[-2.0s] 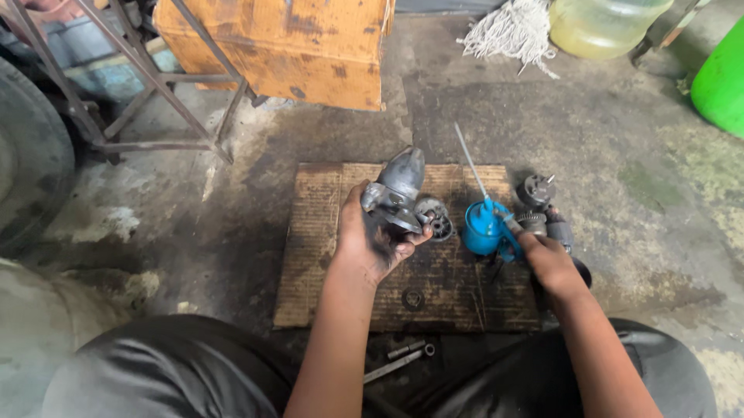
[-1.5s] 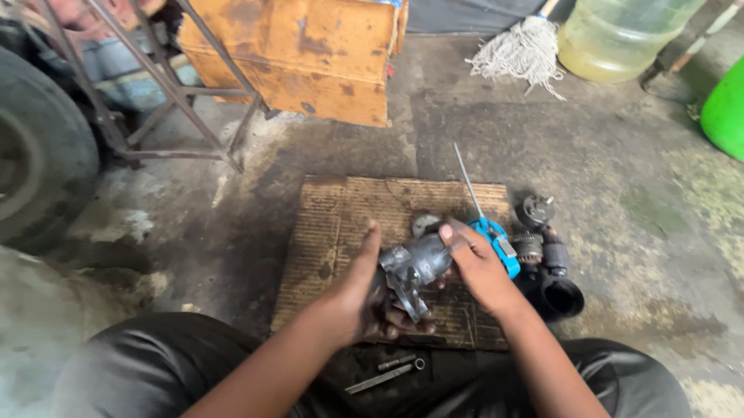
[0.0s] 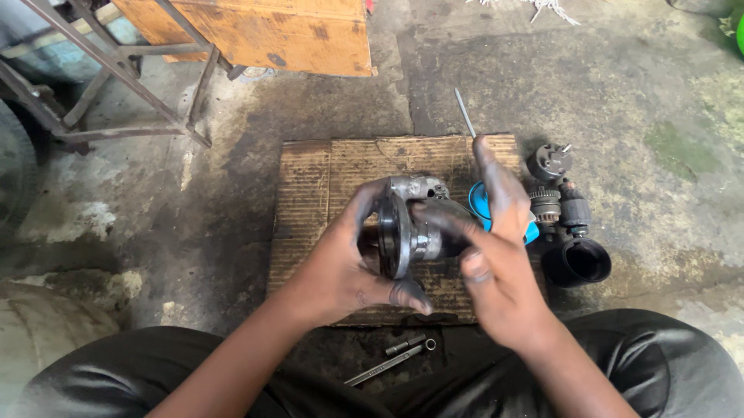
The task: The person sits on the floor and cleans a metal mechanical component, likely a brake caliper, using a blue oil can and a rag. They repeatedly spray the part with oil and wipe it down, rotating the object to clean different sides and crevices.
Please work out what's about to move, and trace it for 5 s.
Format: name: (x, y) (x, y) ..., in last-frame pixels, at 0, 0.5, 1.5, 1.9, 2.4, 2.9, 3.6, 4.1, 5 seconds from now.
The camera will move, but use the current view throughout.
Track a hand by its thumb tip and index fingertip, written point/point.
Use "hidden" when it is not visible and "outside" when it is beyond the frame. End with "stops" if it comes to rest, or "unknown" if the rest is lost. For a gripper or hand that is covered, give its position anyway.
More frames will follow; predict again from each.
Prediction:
gray cone-shaped metal housing: (421, 230) (426, 243) (416, 215) (406, 218) (406, 220) (398, 221) (413, 256) (413, 242) (462, 245)
left hand: (421, 311)/(408, 189) (428, 334)/(418, 196) (398, 256)/(390, 184) (353, 203)/(410, 204) (343, 202)/(413, 216) (337, 200)/(407, 218) (366, 207)/(427, 267) (370, 202)/(430, 239) (457, 326)/(427, 203)
right hand: (467, 258)/(425, 213) (461, 287)/(429, 230) (408, 300)/(414, 230) (401, 300)/(402, 238) (395, 304)/(397, 240) (407, 301)/(403, 242) (418, 321)/(388, 268) (414, 327)/(394, 268) (543, 228)/(492, 184)

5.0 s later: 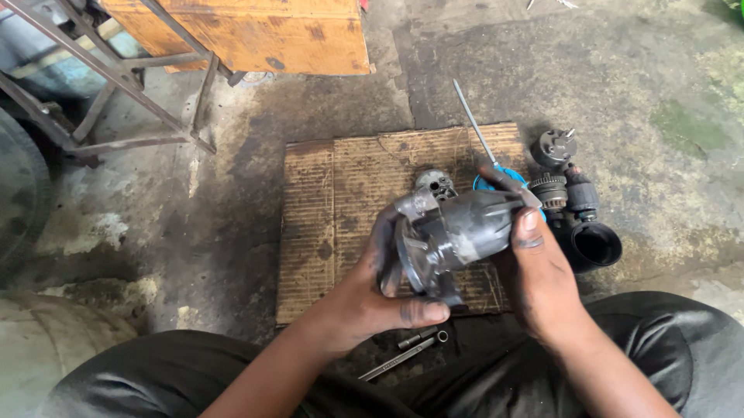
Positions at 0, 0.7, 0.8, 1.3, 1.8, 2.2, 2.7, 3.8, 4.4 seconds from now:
gray cone-shaped metal housing: (453, 235) (388, 188) (380, 188) (383, 186) (390, 218) (354, 209) (294, 200) (308, 200) (326, 207)
blue oil can with long spout: (500, 186) (500, 186) (500, 186) (500, 186) (500, 186) (488, 205) (481, 236) (458, 247) (487, 234)
left hand: (449, 313)/(419, 195) (374, 230)/(361, 179) (362, 223)/(349, 174) (376, 226)/(355, 181) (321, 231)/(393, 200) (269, 204)/(365, 204) (220, 206)/(301, 205) (235, 211)/(321, 213) (251, 202)/(334, 218)
right hand: (532, 213)/(483, 174) (414, 318)/(420, 224) (417, 317)/(411, 234) (420, 304)/(419, 227) (552, 193)/(576, 171) (511, 206)/(499, 225) (561, 209)/(551, 231) (534, 214)/(523, 222) (548, 208)/(536, 216)

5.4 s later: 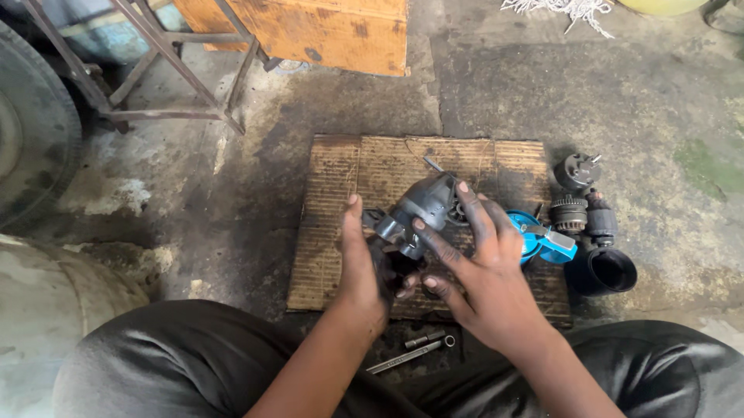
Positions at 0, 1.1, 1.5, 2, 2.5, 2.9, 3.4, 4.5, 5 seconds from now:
gray cone-shaped metal housing: (417, 214) (443, 216) (435, 210) (416, 190) (420, 186) (425, 188) (422, 205) (470, 240) (447, 201)
left hand: (348, 197)/(413, 231) (383, 217)/(435, 226) (396, 201)/(410, 203) (411, 209)/(385, 198) (380, 203)/(430, 197) (378, 208)/(433, 200) (360, 211)/(425, 212) (400, 219)/(457, 232) (395, 220)/(451, 217)
right hand: (428, 279)/(417, 226) (457, 283)/(434, 236) (442, 300)/(436, 236) (460, 297)/(470, 224) (462, 295)/(475, 205) (457, 285)/(463, 217) (544, 288)/(515, 217) (513, 301)/(455, 280) (480, 283)/(476, 221)

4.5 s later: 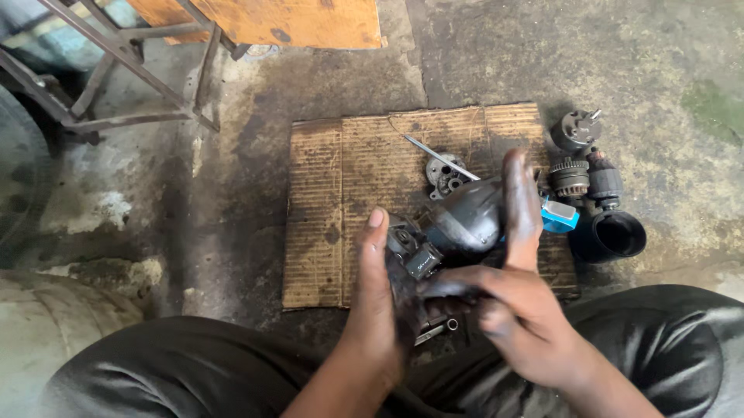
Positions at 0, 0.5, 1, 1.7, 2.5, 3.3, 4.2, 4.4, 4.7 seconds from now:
gray cone-shaped metal housing: (453, 230) (422, 191) (387, 164) (408, 163) (396, 154) (406, 184) (411, 163) (404, 161) (396, 167)
left hand: (372, 217)/(440, 221) (364, 220)/(430, 207) (334, 197)/(376, 180) (353, 192)/(410, 181) (343, 190)/(393, 176) (311, 208)/(398, 192) (333, 200)/(416, 177) (328, 199)/(417, 177) (325, 207)/(416, 192)
right hand: (498, 309)/(437, 281) (460, 289)/(454, 212) (542, 240)/(525, 179) (417, 271)/(436, 197) (385, 292)/(420, 198) (432, 293)/(429, 208) (432, 312)/(459, 204) (453, 300)/(480, 192) (443, 300)/(465, 197)

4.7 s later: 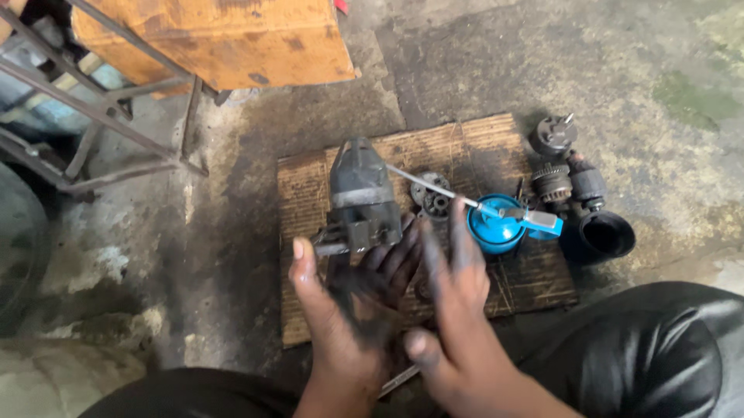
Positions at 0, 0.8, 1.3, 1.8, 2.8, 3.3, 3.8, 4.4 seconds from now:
gray cone-shaped metal housing: (360, 200) (393, 222) (414, 229) (430, 239) (418, 242) (415, 248) (421, 245) (399, 228)
left hand: (292, 250)/(385, 221) (360, 256)/(363, 214) (442, 325)/(366, 226) (452, 348)/(377, 229) (443, 332)/(404, 234) (445, 327)/(391, 222) (443, 327)/(384, 225) (421, 296)/(358, 204)
right hand: (408, 338)/(426, 225) (482, 297)/(461, 200) (466, 340)/(418, 251) (478, 346)/(425, 267) (484, 366)/(433, 251) (516, 346)/(434, 266) (519, 326)/(429, 276) (505, 343)/(426, 271)

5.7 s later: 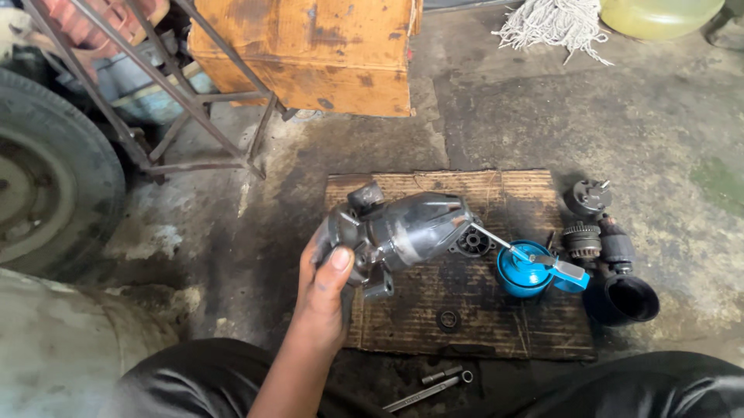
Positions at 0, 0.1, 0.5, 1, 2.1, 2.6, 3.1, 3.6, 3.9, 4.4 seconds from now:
gray cone-shaped metal housing: (393, 236) (394, 236) (376, 243) (359, 247) (411, 261) (403, 262) (386, 257) (360, 249) (372, 250) (365, 255)
stained gray rag: hidden hidden (512, 356) (466, 239) (506, 259) (489, 288) (479, 319) (488, 256) (485, 276) (456, 276)
left hand: (344, 253)/(367, 213) (345, 255)/(368, 212) (305, 244)/(353, 212) (266, 250)/(338, 211) (324, 247)/(420, 233) (310, 248)/(410, 222) (294, 246)/(391, 220) (265, 246)/(363, 214) (293, 244)/(388, 220) (282, 243)/(364, 212)
right hand: (516, 361)/(521, 347) (528, 352)/(528, 345) (633, 305)/(543, 299) (495, 260)/(497, 199) (605, 211)/(514, 184) (562, 222)/(486, 190) (483, 284)/(476, 238) (545, 222)/(508, 208) (521, 248)/(522, 211) (479, 245)/(484, 228)

